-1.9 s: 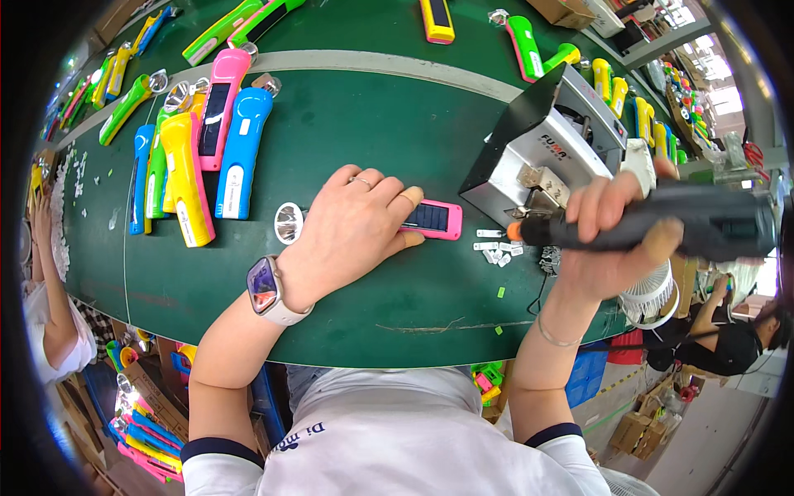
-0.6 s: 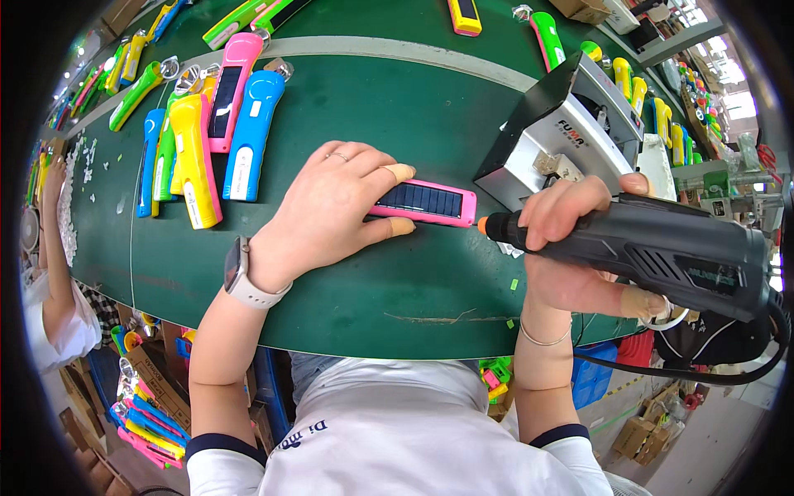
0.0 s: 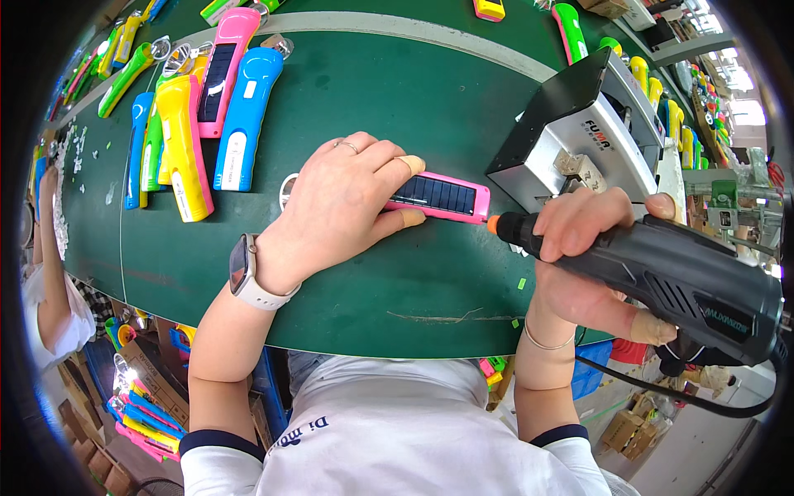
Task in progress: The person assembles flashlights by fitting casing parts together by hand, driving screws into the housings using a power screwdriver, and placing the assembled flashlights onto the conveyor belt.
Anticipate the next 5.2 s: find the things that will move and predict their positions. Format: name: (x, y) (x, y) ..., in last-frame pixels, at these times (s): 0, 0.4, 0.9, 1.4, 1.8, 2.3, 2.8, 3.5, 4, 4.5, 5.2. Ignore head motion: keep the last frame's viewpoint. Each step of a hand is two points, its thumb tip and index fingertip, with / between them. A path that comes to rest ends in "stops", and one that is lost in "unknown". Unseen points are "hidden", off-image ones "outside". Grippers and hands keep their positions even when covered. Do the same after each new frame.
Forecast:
black power screwdriver: (645, 270) (639, 247) (663, 281) (673, 284) (670, 275) (665, 294) (722, 257) (646, 259) (710, 296) (670, 265) (693, 278)
pink and blue flashlight: (416, 193) (408, 205) (400, 251) (412, 173) (410, 163) outside stops
green and pink flashlight: outside outside outside outside outside outside (404, 208) (405, 216) (413, 191) (413, 188) (405, 225)
left hand: (408, 215)/(417, 167) (400, 219)/(411, 169) (392, 271)/(397, 225) (400, 196)/(416, 140) (403, 190)/(414, 148) (299, 14)/(287, 1) (438, 260)/(460, 217) (439, 260)/(455, 219) (423, 224)/(442, 175) (423, 215)/(430, 164) (392, 246)/(404, 198)
right hand: (674, 362)/(661, 172) (667, 337)/(633, 169) (692, 356)/(687, 208) (695, 347)/(685, 215) (692, 341)/(679, 203) (675, 340)/(665, 227) (728, 331)/(725, 181) (658, 347)/(628, 185) (710, 373)/(746, 226) (692, 346)/(694, 183) (711, 350)/(719, 218)

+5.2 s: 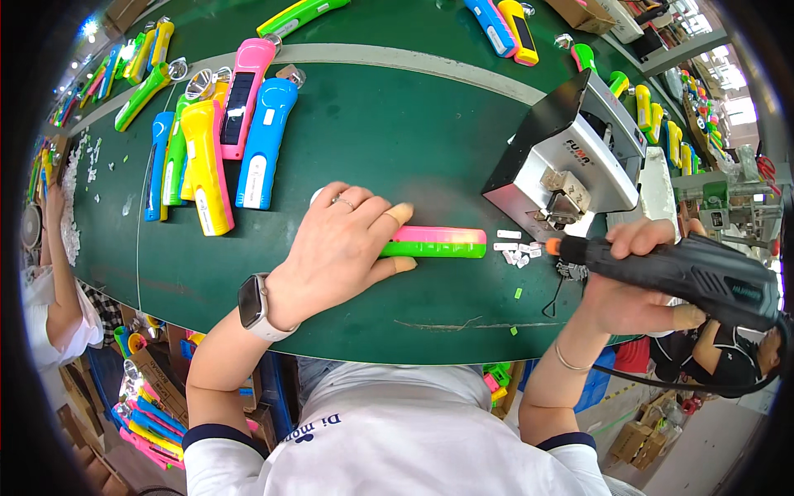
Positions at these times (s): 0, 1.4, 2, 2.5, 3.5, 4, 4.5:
black power screwdriver: (676, 273) (709, 277) (675, 264) (714, 242) (689, 280) (658, 254) (613, 247)
green and pink flashlight: (409, 241) (433, 117) (453, 18) stops
yellow and green flashlight: (300, 14) (300, 14) outside (402, 225) (412, 227) (408, 224) (403, 224)
left hand: (398, 260)/(409, 216) (408, 103)/(417, 76) (404, 22)/outside (445, 265)/(458, 221) (552, 205)/(554, 194) (449, 240)/(460, 208) (440, 261)/(453, 225)
right hand: (701, 338)/(697, 215) (451, 219)/(455, 172) (666, 253)/(680, 194) (728, 258)/(713, 158) (721, 292)/(719, 209) (679, 259)/(665, 171) (539, 254)/(549, 177)

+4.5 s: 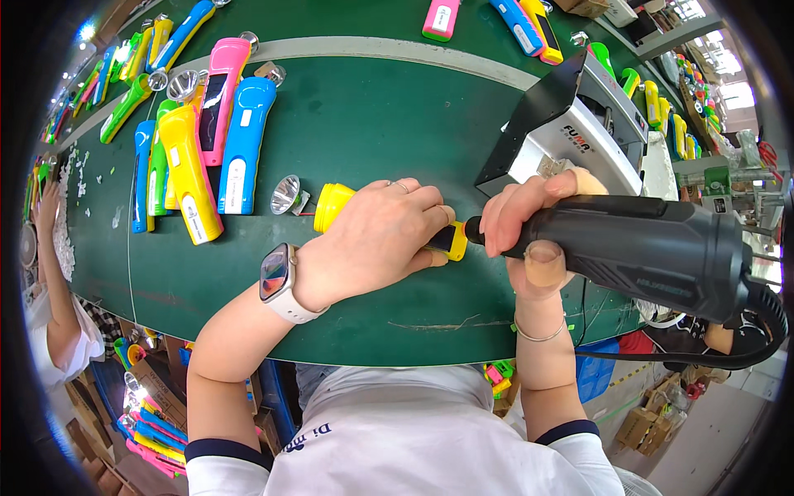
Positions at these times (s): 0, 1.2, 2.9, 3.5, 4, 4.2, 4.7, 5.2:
black power screwdriver: (614, 244) (613, 250) hidden (666, 241) (666, 241) (707, 200) (749, 263) (684, 256)
yellow and green flashlight: (391, 224) (396, 210) (417, 249) (406, 225) outside stops
blue and yellow flashlight: (246, 145) (246, 145) (246, 145) (246, 145) (246, 145) (246, 145) (382, 177) (398, 232)
left hand: (432, 260)/(444, 222) (422, 240)/(425, 195) (399, 270)/(406, 227) (398, 242)/(400, 204) (256, 82)/(276, 40) (223, 173)/(247, 156) (409, 217)/(442, 168) (437, 263)/(453, 221)
right hand: (533, 256)/(542, 169) (526, 266)/(541, 177) (434, 246)/(440, 218) (423, 256)/(426, 211) unknown

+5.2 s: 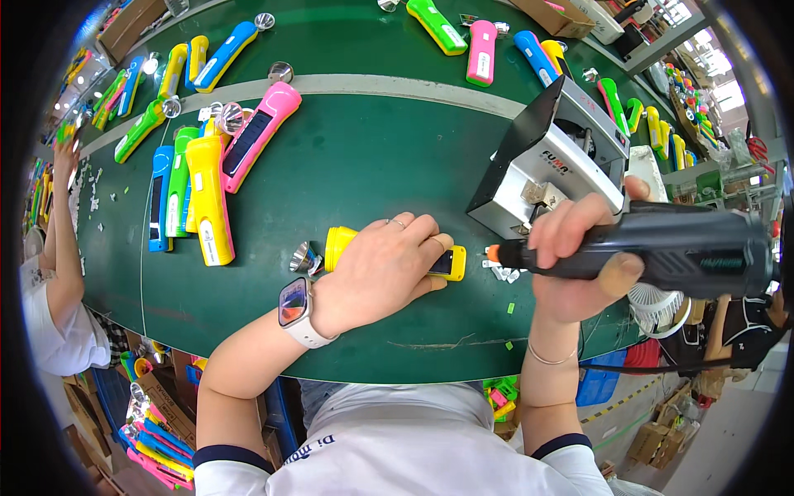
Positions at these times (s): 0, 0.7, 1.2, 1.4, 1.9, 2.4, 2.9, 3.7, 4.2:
black power screwdriver: (639, 253) (641, 281) (627, 257) (607, 259) (673, 243) (618, 266) (575, 225) (697, 280) (697, 280)
blue and yellow flashlight: (396, 255) (398, 244) (399, 230) (397, 231) (396, 231) (402, 229) (397, 231) (398, 278) (396, 271)
left hand: (433, 285)/(447, 244) (420, 273)/(440, 228) (417, 254)/(420, 211) (427, 256)/(434, 215) (569, 153)/(575, 142) (398, 242)/(406, 199) (393, 260)/(401, 211) (379, 302)/(378, 262) (384, 292)/(379, 253)
right hand: (651, 260)/(624, 162) (632, 289)/(634, 189) (652, 261)/(637, 171) (619, 287)/(624, 180) (677, 220)/(684, 176) (617, 278)/(627, 175) (535, 254)/(539, 162) (432, 301)/(451, 255) (409, 279)/(420, 253)

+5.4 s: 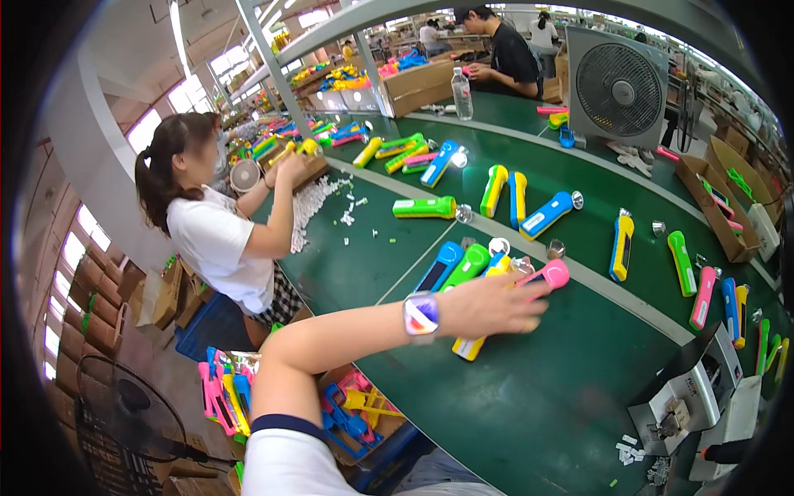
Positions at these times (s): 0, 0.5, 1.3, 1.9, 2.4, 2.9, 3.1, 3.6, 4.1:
black power screwdriver: hidden hidden (698, 409) (685, 405) (708, 409) (683, 409) (686, 411) (684, 425) (694, 432)
yellow and pink flashlight: (486, 316) (538, 332) (576, 410) (575, 409) (585, 396) (583, 397) (584, 396) (566, 424) (588, 378)
left hand: (510, 319)/(535, 318) (537, 352)/(558, 347) (586, 441)/(604, 420) (582, 439)/(605, 415) (585, 414)/(604, 387) (586, 416)/(606, 389) (585, 416)/(605, 389) (554, 434)/(571, 410) (582, 393)/(597, 364)

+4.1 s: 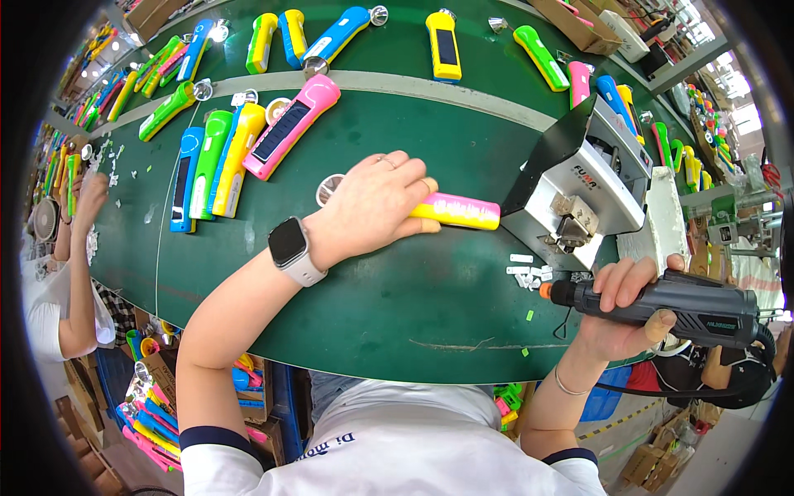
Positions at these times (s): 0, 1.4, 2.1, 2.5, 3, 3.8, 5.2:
black power screwdriver: (658, 304) (678, 246) (621, 262) (689, 235) (683, 233) (676, 259) (703, 287)
yellow and pink flashlight: (428, 206) (432, 44) stops
blue and yellow flashlight: (337, 35) (428, 244) (426, 248) (432, 237) (436, 236) (439, 240) (414, 274)
left hand: (426, 228)/(429, 186) (458, 290)/(486, 252) (452, 286)/(474, 253) (453, 266)/(468, 222) (461, 266)/(474, 221) (554, 172)/(564, 139) (403, 293)/(406, 257)
right hand: (673, 322)/(670, 248) (701, 236)/(678, 178) (558, 279)/(574, 204) (701, 220)/(696, 180) (724, 225)/(702, 177) (698, 251)/(683, 190) (437, 298)/(451, 256)

